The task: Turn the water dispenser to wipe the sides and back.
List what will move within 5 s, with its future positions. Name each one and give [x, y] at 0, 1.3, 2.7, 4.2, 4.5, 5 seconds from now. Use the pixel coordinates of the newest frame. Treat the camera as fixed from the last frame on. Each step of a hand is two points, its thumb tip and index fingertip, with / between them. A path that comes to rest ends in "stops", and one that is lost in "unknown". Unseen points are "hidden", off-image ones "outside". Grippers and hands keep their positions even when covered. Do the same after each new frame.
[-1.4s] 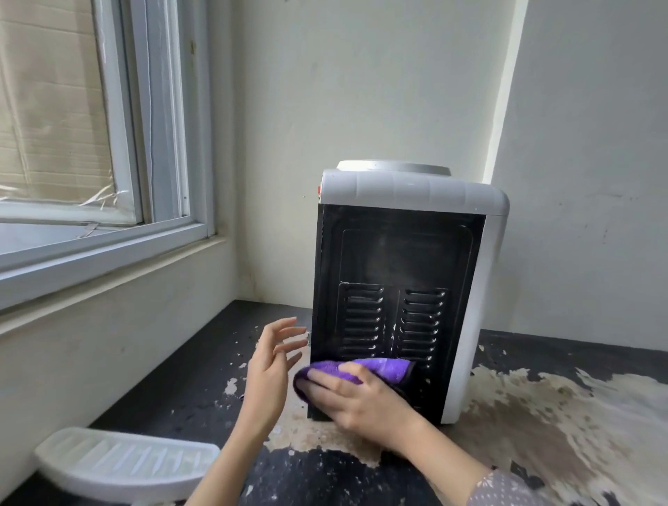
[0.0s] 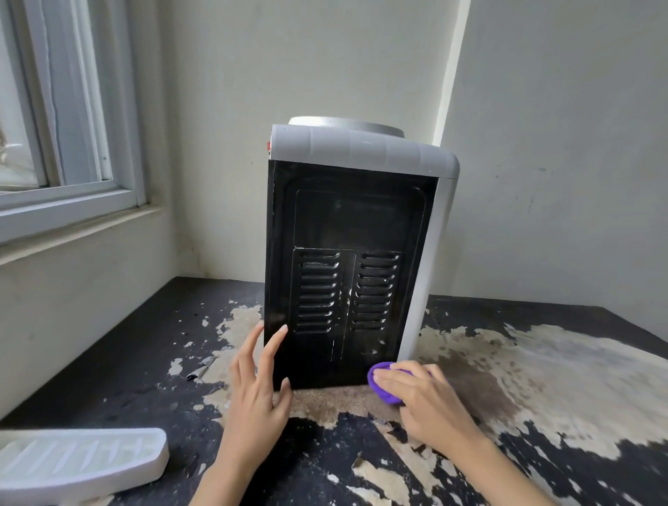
purple and grey cleaning cloth: [386, 382] [410, 376] [427, 376] [378, 316] [348, 308] [377, 309]
left hand: [287, 377]/[288, 327] [290, 382]/[289, 333] [280, 359]/[283, 321] [323, 179]/[308, 132] [327, 162]/[318, 125] [322, 174]/[315, 128]
right hand: [412, 425]/[375, 387] [426, 384]/[395, 357] [425, 377]/[411, 338] [377, 314]/[391, 285] [344, 315]/[355, 278] [381, 325]/[383, 278]

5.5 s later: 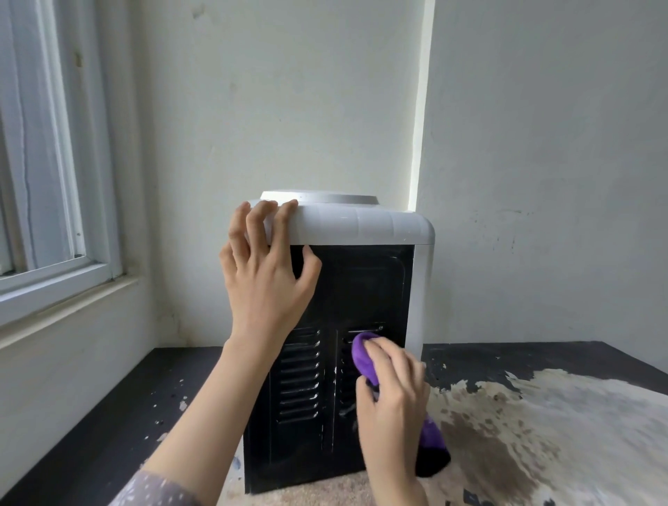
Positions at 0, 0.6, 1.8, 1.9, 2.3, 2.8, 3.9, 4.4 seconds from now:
purple and grey cleaning cloth: [376, 378] [337, 367] [379, 395] [345, 398] [355, 393] [368, 394] [377, 409] [376, 394]
left hand: [301, 250]/[289, 207] [301, 254]/[286, 207] [307, 251]/[288, 206] [306, 251]/[287, 206] [305, 252]/[286, 207] [306, 251]/[287, 206] [286, 356]/[258, 315] [270, 419]/[248, 377]
right hand: [356, 391]/[361, 344] [336, 385]/[341, 336] [368, 423]/[372, 367] [334, 428]/[336, 372] [339, 415]/[347, 362] [362, 428]/[359, 379] [353, 425]/[342, 386] [384, 414]/[369, 387]

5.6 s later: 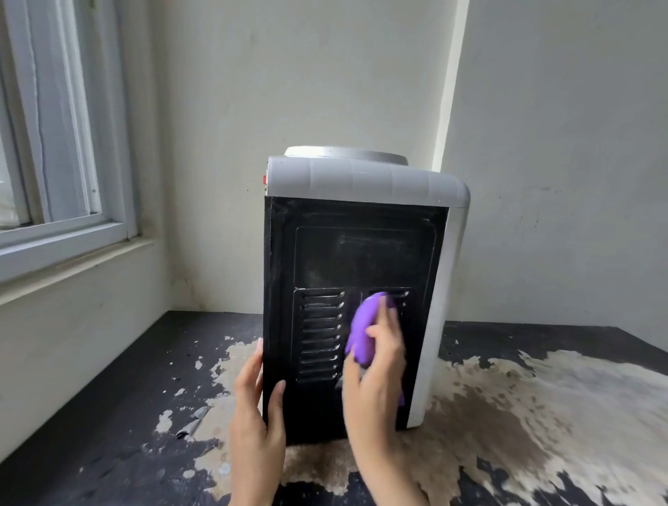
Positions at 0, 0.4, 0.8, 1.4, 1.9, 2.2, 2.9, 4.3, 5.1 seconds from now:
purple and grey cleaning cloth: [366, 334] [345, 411] [375, 432] [416, 406] [410, 389] [390, 405] [406, 418] [390, 426] [385, 434]
left hand: [282, 388]/[269, 351] [337, 411]/[334, 368] [375, 438]/[356, 382] [300, 395]/[302, 361] [290, 392]/[279, 345] [282, 391]/[274, 346] stops
right hand: [352, 349]/[360, 326] [340, 406]/[341, 397] [393, 390]/[390, 414] [427, 368]/[429, 331] [420, 353]/[402, 311] [403, 354]/[386, 317] [411, 360]/[404, 334] [386, 381]/[384, 349] [388, 400]/[380, 360]

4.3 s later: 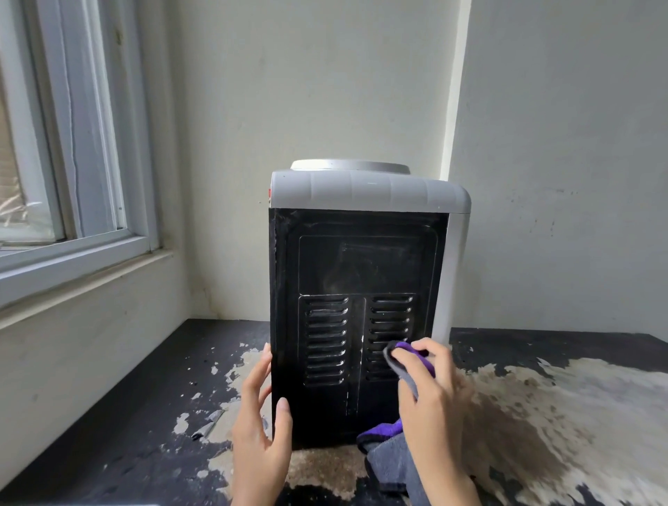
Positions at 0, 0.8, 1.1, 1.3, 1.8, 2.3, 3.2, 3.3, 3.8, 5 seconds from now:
purple and grey cleaning cloth: [397, 433] [391, 441] [400, 443] [385, 442] [398, 448] [404, 446] [395, 412] [386, 397] [393, 436] [386, 461]
left hand: [290, 396]/[279, 358] [288, 400]/[279, 356] [289, 402]/[280, 357] [289, 401]/[278, 355] [288, 399]/[277, 354] [285, 397]/[279, 357] [279, 388]/[276, 355] [277, 379]/[274, 345] [266, 353]/[264, 324] [281, 360]/[275, 328]
right hand: [393, 388]/[389, 355] [395, 407]/[385, 367] [419, 401]/[400, 379] [387, 414]/[377, 375] [405, 410]/[390, 383] [423, 399]/[407, 377] [394, 339]/[371, 311] [390, 321]/[368, 289] [378, 405]/[354, 405] [391, 453]/[364, 457]

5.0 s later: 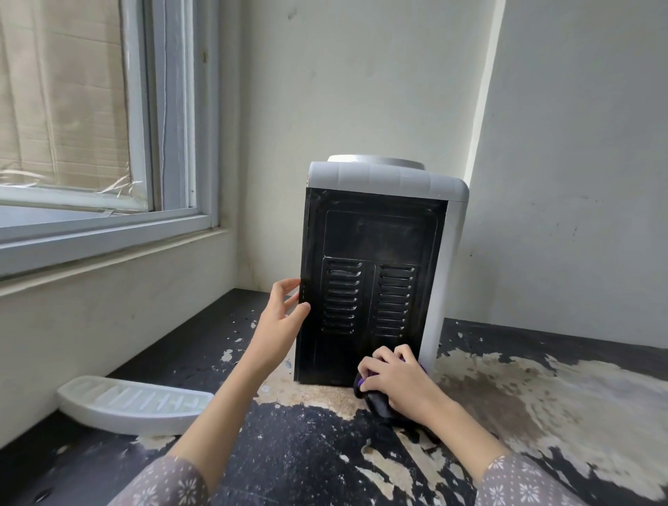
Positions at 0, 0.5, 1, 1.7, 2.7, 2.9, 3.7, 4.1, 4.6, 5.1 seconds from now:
purple and grey cleaning cloth: [382, 402] [392, 372] [379, 378] [421, 378] [397, 388] [393, 390] [407, 347] [388, 359] [381, 353] [344, 345]
left hand: [305, 301]/[303, 279] [273, 351]/[287, 326] [272, 365]/[286, 336] [286, 364]/[296, 339] [288, 335]/[297, 310] [298, 335]/[309, 317] [347, 283]/[355, 282] [313, 212]/[323, 187] [321, 211]/[323, 171] [318, 233]/[309, 192]
right hand: [388, 398]/[364, 394] [335, 354]/[317, 342] [363, 390]/[356, 397] [399, 382]/[367, 359] [388, 388]/[360, 383] [381, 378]/[348, 378] [399, 283]/[396, 286] [368, 304]/[365, 268] [389, 316]/[368, 276] [350, 291]/[334, 265]

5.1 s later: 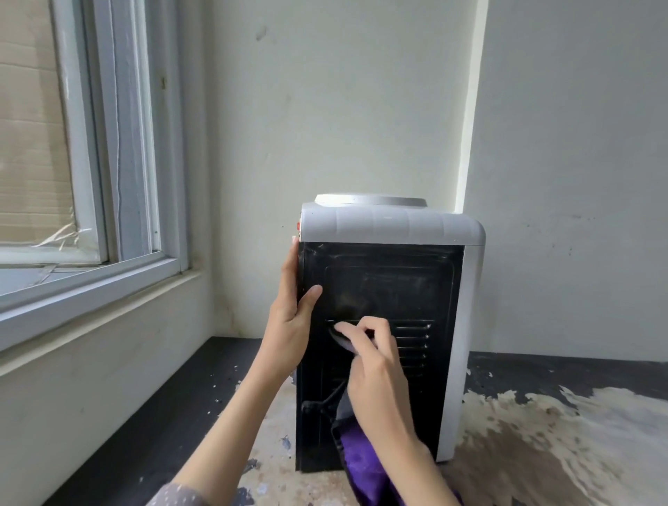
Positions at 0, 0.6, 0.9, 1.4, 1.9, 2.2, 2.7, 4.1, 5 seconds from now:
purple and grey cleaning cloth: [360, 433] [374, 427] [362, 429] [383, 438] [386, 448] [370, 451] [369, 455] [372, 464] [378, 479]
left hand: [315, 291]/[301, 243] [319, 292]/[302, 248] [318, 293]/[305, 255] [317, 293]/[306, 262] [317, 293]/[303, 263] [316, 292]/[302, 262] [316, 294]/[301, 263] [315, 293]/[301, 262] [311, 381]/[300, 347]
right hand: [358, 358]/[337, 329] [375, 346]/[357, 325] [373, 355]/[348, 325] [396, 374]/[373, 339] [391, 379]/[368, 340] [368, 382]/[346, 353] [367, 383]/[344, 355] [386, 404]/[364, 373] [375, 419]/[363, 378]

